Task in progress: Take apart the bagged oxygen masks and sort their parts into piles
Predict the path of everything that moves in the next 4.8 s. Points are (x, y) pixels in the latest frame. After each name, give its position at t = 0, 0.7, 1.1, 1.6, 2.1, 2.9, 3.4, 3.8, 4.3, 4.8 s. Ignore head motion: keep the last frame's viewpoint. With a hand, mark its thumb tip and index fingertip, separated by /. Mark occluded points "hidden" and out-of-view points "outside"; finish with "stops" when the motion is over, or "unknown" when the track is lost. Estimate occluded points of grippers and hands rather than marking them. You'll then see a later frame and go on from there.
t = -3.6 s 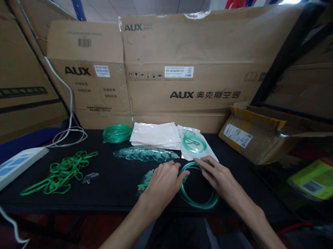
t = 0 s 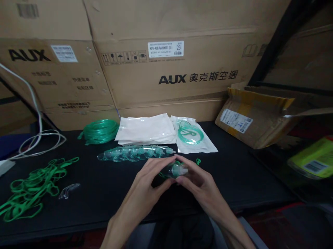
clear green oxygen mask: (175, 170) (175, 160) (173, 162) (174, 161) (173, 163) (175, 162) (180, 161) (178, 164) (182, 166) (195, 165)
green elastic strap: (180, 166) (171, 162) (173, 164) (177, 168) (176, 167) (176, 168) (176, 174) (170, 172) (174, 175) (145, 199)
metal nose clip: hidden hidden hidden hidden hidden hidden hidden (176, 161) (176, 161) (170, 166)
left hand: (171, 178)/(175, 159) (171, 171)/(176, 171) (172, 172)/(175, 179) (171, 174)/(174, 175) (171, 176)/(173, 184) (173, 176)/(175, 182) (177, 176)/(174, 182) (173, 173)/(172, 183) (170, 179)/(169, 190) (130, 186)/(126, 212)
right hand: (176, 177)/(174, 157) (181, 164)/(179, 170) (176, 176)/(175, 156) (181, 173)/(177, 155) (180, 172)/(176, 156) (181, 172)/(179, 156) (184, 171)/(183, 156) (182, 174)/(181, 161) (183, 174)/(182, 165) (188, 168)/(194, 161)

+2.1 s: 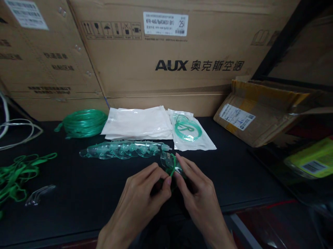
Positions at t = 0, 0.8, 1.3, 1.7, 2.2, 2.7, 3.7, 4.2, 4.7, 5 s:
clear green oxygen mask: (170, 164) (172, 163) (177, 161) (175, 165) (182, 169) (198, 169) (164, 191) (157, 192) (158, 192) (163, 188)
green elastic strap: (173, 168) (171, 168) (170, 175) (164, 172) (172, 176) (134, 229) hidden hidden hidden hidden
metal nose clip: hidden hidden hidden (173, 161) (173, 161) (166, 166) (150, 177) (152, 177) (154, 177) (155, 177)
left hand: (166, 179)/(168, 187) (169, 179)/(171, 185) (173, 178)/(169, 184) (169, 174)/(168, 186) (166, 181)/(163, 194) (113, 199)/(105, 234) (96, 179)/(96, 168) (141, 169)/(139, 180) (146, 172)/(147, 169) (156, 183)/(153, 171)
right hand: (177, 174)/(173, 154) (178, 173)/(176, 155) (182, 172)/(181, 156) (179, 176)/(179, 162) (180, 176)/(180, 166) (186, 168)/(192, 160) (156, 201)/(155, 176) unknown

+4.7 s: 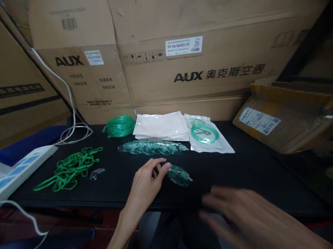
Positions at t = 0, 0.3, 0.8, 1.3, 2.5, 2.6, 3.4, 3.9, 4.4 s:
clear green oxygen mask: (179, 176) (181, 174) (187, 160) (189, 163) (194, 169) (196, 170) (197, 171) (197, 172) (202, 176)
metal nose clip: (174, 169) (174, 169) (179, 159) (181, 161) (187, 165) (188, 164) (188, 164) (187, 166) (190, 168)
left hand: (168, 164)/(167, 163) (175, 174)/(173, 165) (179, 161)/(177, 158) (179, 162)/(178, 155) (183, 167)/(182, 161) (182, 165)/(180, 166) (186, 168)/(188, 172) (186, 169)/(188, 175) (189, 171)/(190, 177)
right hand: (205, 195)/(205, 189) (178, 175)/(180, 172) (188, 167)/(188, 157) (189, 165)/(187, 158) (191, 170)/(190, 169) (192, 168)/(190, 168) (190, 168)/(187, 168) (191, 170)/(185, 168) (194, 170)/(189, 174)

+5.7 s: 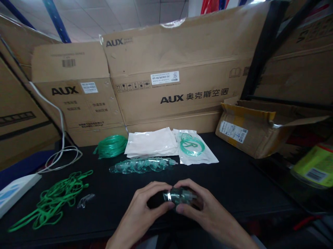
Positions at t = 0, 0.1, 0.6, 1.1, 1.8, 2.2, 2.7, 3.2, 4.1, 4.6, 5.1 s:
clear green oxygen mask: (180, 196) (179, 200) (178, 200) (177, 209) (176, 206) (175, 207) (174, 213) (173, 214) (175, 193) (171, 157) (169, 164)
metal nose clip: (169, 196) (168, 198) (167, 198) (166, 204) (165, 206) (164, 206) (124, 205) (91, 203) hidden hidden hidden
left hand: (172, 204)/(175, 191) (171, 204)/(173, 193) (169, 206)/(173, 191) (170, 215)/(171, 200) (165, 213)/(169, 198) (165, 213)/(169, 197) (126, 207)/(126, 203) (91, 207)/(87, 192) (130, 182)/(131, 172) (160, 164)/(163, 159) (158, 165)/(161, 160)
right hand: (176, 205)/(174, 194) (177, 213)/(172, 195) (175, 203)/(171, 193) (173, 207)/(170, 204) (173, 207)/(170, 200) (173, 209)/(168, 200) (174, 216)/(168, 203) (175, 215)/(168, 203) (177, 198)/(173, 187) (172, 159)/(170, 153) (170, 166)/(167, 163)

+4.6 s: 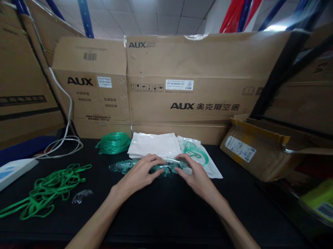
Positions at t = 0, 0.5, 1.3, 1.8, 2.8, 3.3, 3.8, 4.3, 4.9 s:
clear green oxygen mask: (178, 165) (174, 173) (173, 171) hidden hidden hidden hidden hidden hidden
white and clear packaging bag: (200, 156) (200, 156) (195, 159) (211, 169) (211, 183) (217, 167) (180, 133) (156, 148) (157, 150)
coiled green oxygen tubing: (197, 156) (197, 156) (197, 156) (213, 170) (210, 182) (214, 200) stops
clear oxygen mask with green strap: (191, 149) (191, 149) (191, 149) (209, 161) (207, 171) (213, 177) stops
left hand: (163, 170)/(167, 165) (162, 171)/(165, 166) (159, 164)/(161, 166) (211, 205)/(216, 206) (212, 210)/(218, 200) (216, 230)/(220, 222) (224, 233)/(224, 217) (147, 152)/(153, 145) (150, 151)/(149, 145)
right hand: (178, 168)/(176, 160) (173, 174)/(171, 170) (203, 177)/(201, 165) (220, 190)/(213, 181) (216, 161)/(217, 158) (220, 143)/(222, 139) (168, 110)/(163, 114) (156, 134)/(149, 129) (164, 150)/(163, 143)

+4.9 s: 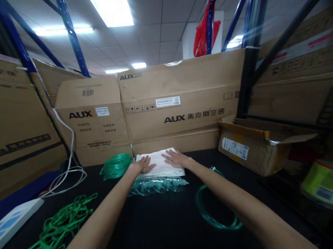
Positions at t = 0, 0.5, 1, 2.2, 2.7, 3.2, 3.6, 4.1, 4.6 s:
coiled green oxygen tubing: (220, 207) (220, 207) (217, 214) outside (165, 248) (125, 225) (145, 232) outside outside
clear oxygen mask with green strap: (215, 172) (218, 182) (235, 206) hidden hidden outside (184, 237) (166, 221) (159, 215)
left hand: (152, 166)/(151, 161) (197, 185)/(195, 184) (216, 245)/(221, 239) outside unknown
right hand: (166, 163)/(163, 156) (220, 175)/(205, 171) (245, 212)/(226, 197) unknown

